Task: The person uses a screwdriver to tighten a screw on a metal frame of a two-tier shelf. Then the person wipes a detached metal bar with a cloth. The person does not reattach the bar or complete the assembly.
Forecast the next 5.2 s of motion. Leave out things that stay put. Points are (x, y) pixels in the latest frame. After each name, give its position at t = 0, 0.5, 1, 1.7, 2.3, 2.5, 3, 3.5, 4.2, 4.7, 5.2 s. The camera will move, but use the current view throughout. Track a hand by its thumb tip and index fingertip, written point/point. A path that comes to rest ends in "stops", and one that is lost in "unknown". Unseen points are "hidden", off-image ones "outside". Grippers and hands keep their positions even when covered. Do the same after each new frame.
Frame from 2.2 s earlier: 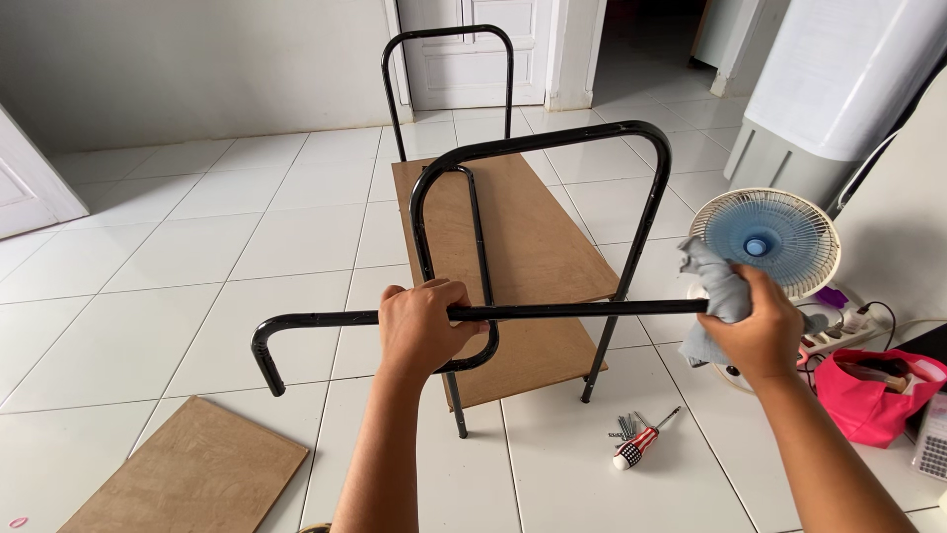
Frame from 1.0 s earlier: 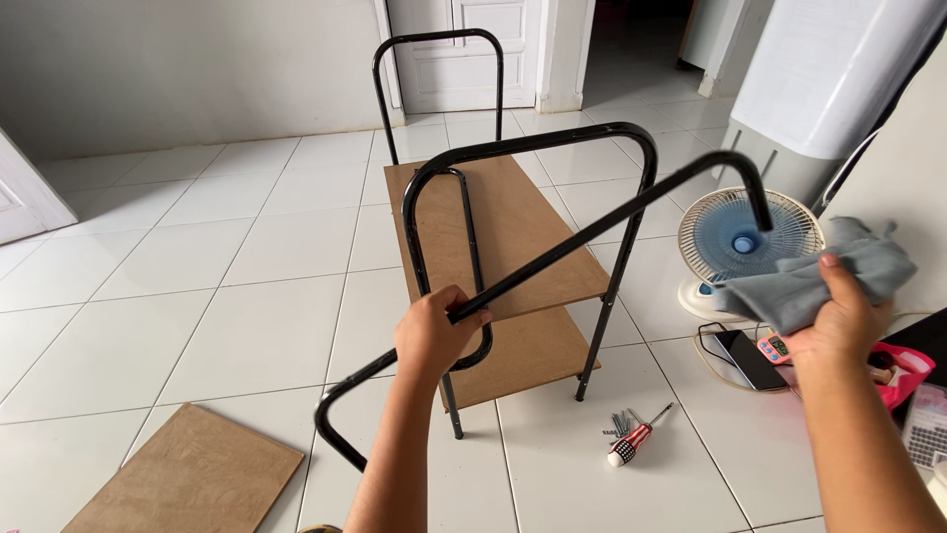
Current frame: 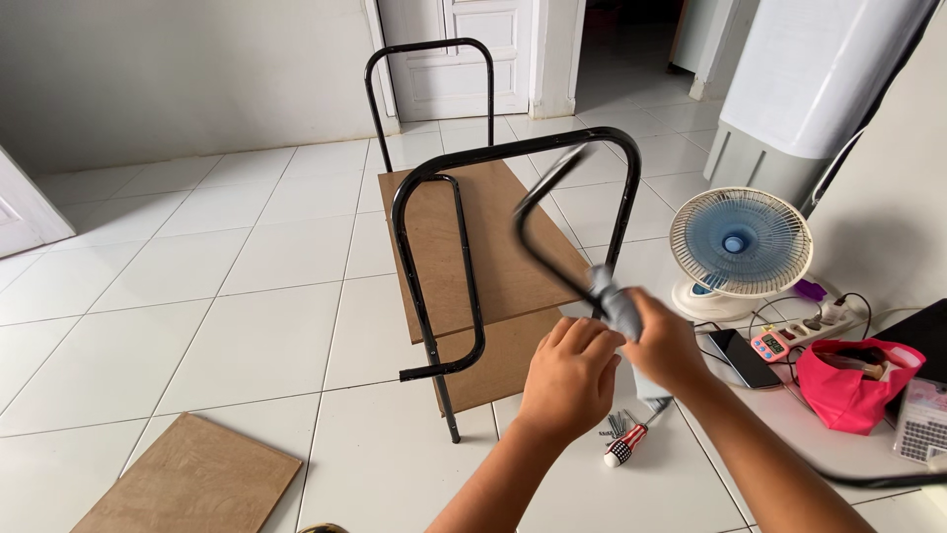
black metal bar with bent ends: (695, 378) (673, 338) (586, 313) (578, 320) (579, 355) (583, 364) (559, 338) (624, 348) (530, 338) (555, 344) (513, 344)
grey cloth: (624, 318) (606, 321) (750, 284) (623, 305) (587, 349) (580, 358) (646, 329) (595, 340) (654, 316) (592, 335) (606, 327)
left hand: (611, 361)/(617, 342) (546, 347)/(531, 321) (484, 329)/(463, 333) (491, 331)/(463, 353) (476, 366)/(456, 354) (481, 374)/(465, 358) (439, 350)/(429, 346) (525, 360)/(499, 353) (451, 362)/(433, 355) (479, 360)/(462, 356) (448, 368)/(433, 356)
right hand: (618, 333)/(624, 290) (612, 351)/(597, 308) (737, 299)/(746, 266) (609, 338)/(612, 296) (581, 365)/(571, 329) (574, 375)/(563, 335) (645, 346)/(639, 311) (591, 350)/(579, 321) (658, 328)/(653, 299) (593, 341)/(582, 317) (611, 338)/(604, 310)

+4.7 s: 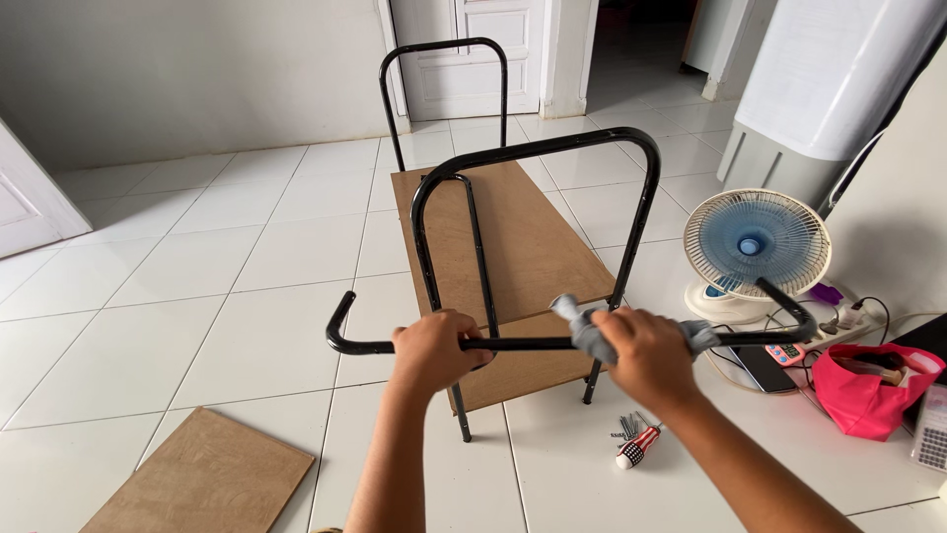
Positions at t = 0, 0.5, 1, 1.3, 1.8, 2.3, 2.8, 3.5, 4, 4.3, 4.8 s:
black metal bar with bent ends: (570, 343) (527, 343) (557, 350) (527, 334) (526, 319) (526, 331) (493, 311) (467, 284) (616, 323) (666, 301) (731, 388)
grey cloth: (607, 335) (620, 326) (589, 342) (629, 316) (663, 307) (615, 324) (707, 310) (759, 304) (722, 276) (689, 291) (638, 340)
left hand: (492, 359)/(475, 355) (461, 367)/(446, 354) (484, 359)/(468, 353) (474, 356)/(454, 354) (458, 323)/(448, 332) (519, 339)/(502, 332) (473, 323)/(457, 320) (453, 301)/(442, 302) (582, 344)/(569, 335) (612, 373)/(597, 358) (605, 362)/(625, 340)
right hand: (607, 341)/(597, 316) (625, 337)/(619, 309) (590, 353)/(582, 326) (624, 322)/(623, 297) (661, 323)/(661, 287) (616, 331)/(614, 304) (698, 302)/(725, 283) (779, 274)/(795, 271) (781, 249)/(742, 231) (695, 268)/(706, 254) (619, 340)/(612, 304)

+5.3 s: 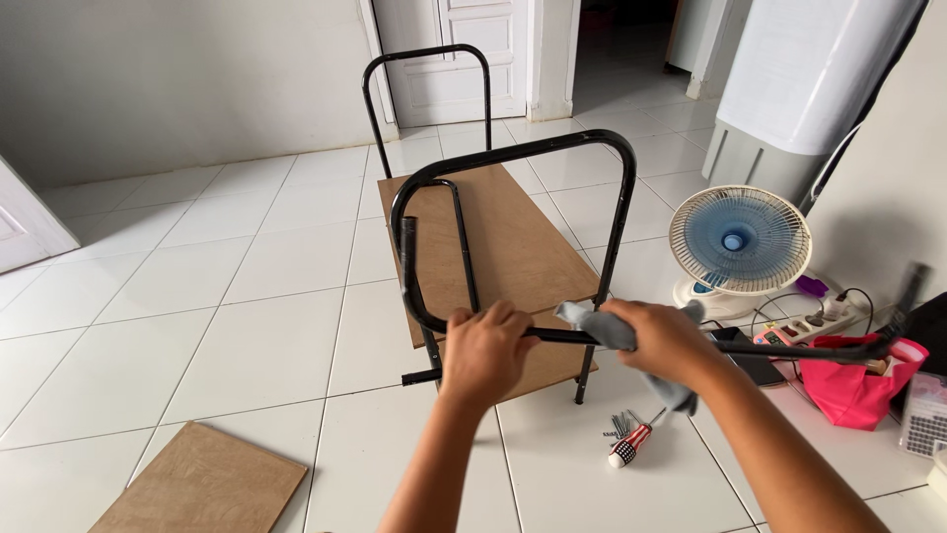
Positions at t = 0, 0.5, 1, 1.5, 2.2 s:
black metal bar with bent ends: (658, 343) (571, 316) (474, 364) (459, 345) (440, 361)
grey cloth: (621, 336) (677, 311) (592, 333) (649, 298) (701, 283)
left hand: (536, 336)/(526, 326) (470, 324)/(456, 315) (543, 356)/(530, 357) (498, 347)/(457, 360) (499, 336)/(467, 367)
right hand: (619, 352)/(601, 314) (671, 326)/(663, 293) (600, 354)/(584, 317) (646, 313)/(653, 273) (685, 277)/(717, 254)

